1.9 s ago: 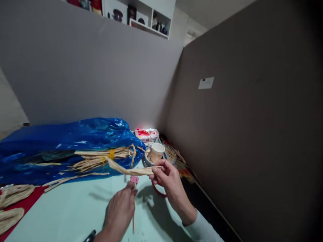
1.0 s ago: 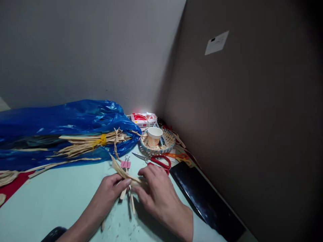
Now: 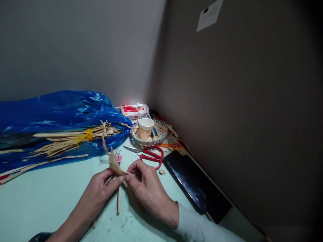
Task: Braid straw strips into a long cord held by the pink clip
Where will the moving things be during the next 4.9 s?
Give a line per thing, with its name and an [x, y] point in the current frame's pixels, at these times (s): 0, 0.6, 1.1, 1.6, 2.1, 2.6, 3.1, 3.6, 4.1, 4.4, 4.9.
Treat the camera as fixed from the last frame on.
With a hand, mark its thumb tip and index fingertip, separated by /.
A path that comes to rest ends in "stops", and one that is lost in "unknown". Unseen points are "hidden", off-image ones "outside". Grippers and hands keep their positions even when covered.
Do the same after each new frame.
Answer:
wide straw husk strip: [119, 170] [125, 164] [124, 175] [127, 187] [126, 191] [125, 199] [107, 194] [126, 199] [131, 194] stops
left hand: [129, 175]/[129, 174] [125, 177]/[124, 170] [133, 180]/[128, 177] [126, 176]/[123, 176] [132, 181]/[129, 171] [134, 188]/[129, 173] [116, 170]/[112, 170] [135, 176]/[130, 173] [131, 177]/[125, 174] [131, 178]/[126, 177] [133, 182]/[126, 179]
right hand: [130, 177]/[130, 176] [132, 174]/[133, 168] [129, 178]/[133, 168] [127, 176]/[132, 170] [126, 176]/[130, 179] [124, 183]/[130, 183] [183, 152]/[178, 157] [118, 194]/[130, 180] [126, 180]/[135, 183] [123, 181]/[136, 184] [124, 182]/[135, 185]

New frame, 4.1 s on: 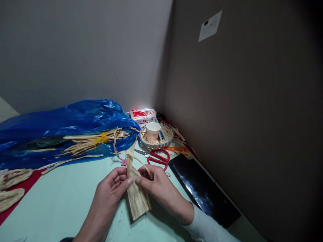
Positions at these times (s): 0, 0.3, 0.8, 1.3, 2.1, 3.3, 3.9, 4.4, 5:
braided straw cord: [118, 155] [118, 155] [118, 155] [118, 155] [118, 155] [118, 155] [126, 171] [127, 169] [126, 168]
wide straw husk strip: [136, 192] [137, 192] [137, 194] [124, 191] [116, 210] [150, 232] [132, 174] [136, 171] [139, 171]
narrow straw husk strip: hidden hidden hidden [146, 177] [143, 168] [203, 192] stops
left hand: [136, 176]/[132, 174] [136, 178]/[132, 177] [138, 181]/[132, 178] [129, 173]/[126, 171] [129, 179]/[126, 192] [133, 211]/[129, 238] [124, 175]/[123, 180] [126, 172]/[123, 175] [130, 168]/[125, 175]
right hand: [132, 179]/[140, 183] [130, 179]/[141, 184] [130, 180]/[139, 184] [142, 182]/[145, 183] [133, 180]/[133, 187] [136, 162]/[134, 178] [131, 186]/[131, 186] [131, 180]/[127, 179] [130, 176]/[129, 179]

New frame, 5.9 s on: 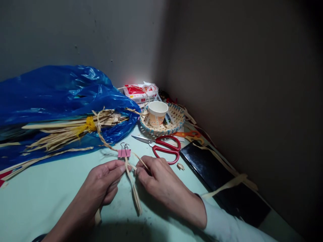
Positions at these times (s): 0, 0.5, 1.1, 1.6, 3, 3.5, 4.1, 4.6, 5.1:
wide straw husk strip: [142, 162] [134, 165] [141, 215] [123, 176] [131, 169] [130, 193] [129, 239] [110, 238] outside
left hand: [132, 163]/[128, 171] [130, 162]/[128, 171] [131, 163]/[129, 169] [133, 165]/[129, 169] [132, 164]/[129, 170] [133, 172]/[130, 171] [133, 171]/[130, 172] [131, 173]/[129, 175] [126, 173]/[123, 181]
right hand: [139, 169]/[141, 179] [135, 171]/[133, 188] [128, 176]/[131, 192] [124, 180]/[132, 183] [134, 169]/[135, 173] [130, 182]/[127, 178] [132, 165]/[130, 179] [128, 167]/[128, 180] [130, 170]/[128, 183]

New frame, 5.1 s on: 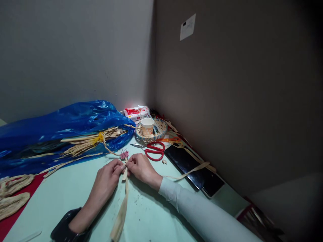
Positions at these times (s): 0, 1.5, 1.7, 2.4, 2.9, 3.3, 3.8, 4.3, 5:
wide straw husk strip: [123, 210] [121, 210] [121, 209] [116, 213] [109, 223] [112, 239] [136, 206] [140, 207] [138, 220]
right hand: [129, 165]/[127, 173] [135, 163]/[133, 171] [136, 164]/[136, 170] [130, 162]/[129, 169] [130, 164]/[129, 170] [129, 165]/[128, 172] [130, 165]/[129, 172] [133, 166]/[129, 171] [130, 180]/[128, 178]

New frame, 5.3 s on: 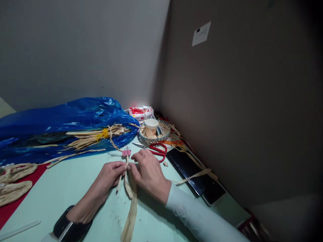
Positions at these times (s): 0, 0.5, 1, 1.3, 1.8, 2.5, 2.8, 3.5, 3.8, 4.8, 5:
wide straw husk strip: [132, 214] [145, 206] [137, 197] [139, 200] [143, 198] [146, 213] [150, 213] [146, 203] [140, 207] [137, 207] [138, 211]
narrow straw husk strip: [196, 175] [196, 175] [196, 175] [196, 175] [196, 175] [196, 175] [196, 175] [176, 181] [165, 167] [134, 165] [135, 164]
left hand: [131, 165]/[126, 173] [133, 165]/[129, 173] [129, 167]/[122, 178] [127, 167]/[127, 178] [127, 162]/[126, 170] unknown
right hand: [130, 166]/[131, 165] [131, 168]/[128, 171] [130, 166]/[128, 174] [131, 166]/[128, 175] [130, 164]/[128, 173] [134, 175]/[130, 175] [133, 176]/[129, 174] [185, 181]/[182, 182] [172, 174]/[172, 181] [134, 177]/[134, 183] [136, 178]/[136, 185]

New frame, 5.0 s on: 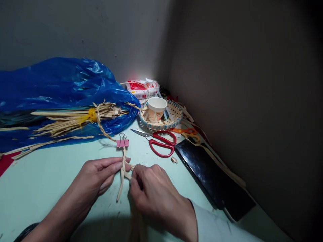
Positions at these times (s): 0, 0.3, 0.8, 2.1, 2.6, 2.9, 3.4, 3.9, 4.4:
braided straw cord: [124, 152] [124, 152] [124, 152] [123, 155] [125, 156] [124, 157] [122, 156] [120, 157] [123, 158]
wide straw husk strip: [136, 225] [144, 232] [147, 237] [168, 205] [160, 241] [159, 234] [129, 232] [125, 235] [144, 234]
narrow straw husk strip: [132, 168] [134, 168] [130, 171] [134, 240] [144, 229] outside [132, 236] outside [139, 241]
left hand: [125, 165]/[127, 163] [126, 163]/[129, 163] [127, 166]/[128, 160] [128, 166]/[125, 163] [130, 165]/[128, 165] [131, 167]/[128, 166] [128, 171]/[123, 166] [128, 175]/[122, 167] [125, 174]/[124, 181]
right hand: [134, 179]/[134, 186] [136, 186]/[137, 193] [134, 186]/[136, 193] [131, 167]/[129, 178] [133, 169]/[134, 180] [127, 178]/[125, 194] [127, 173]/[130, 178] [119, 166]/[122, 180] [126, 165]/[124, 179]

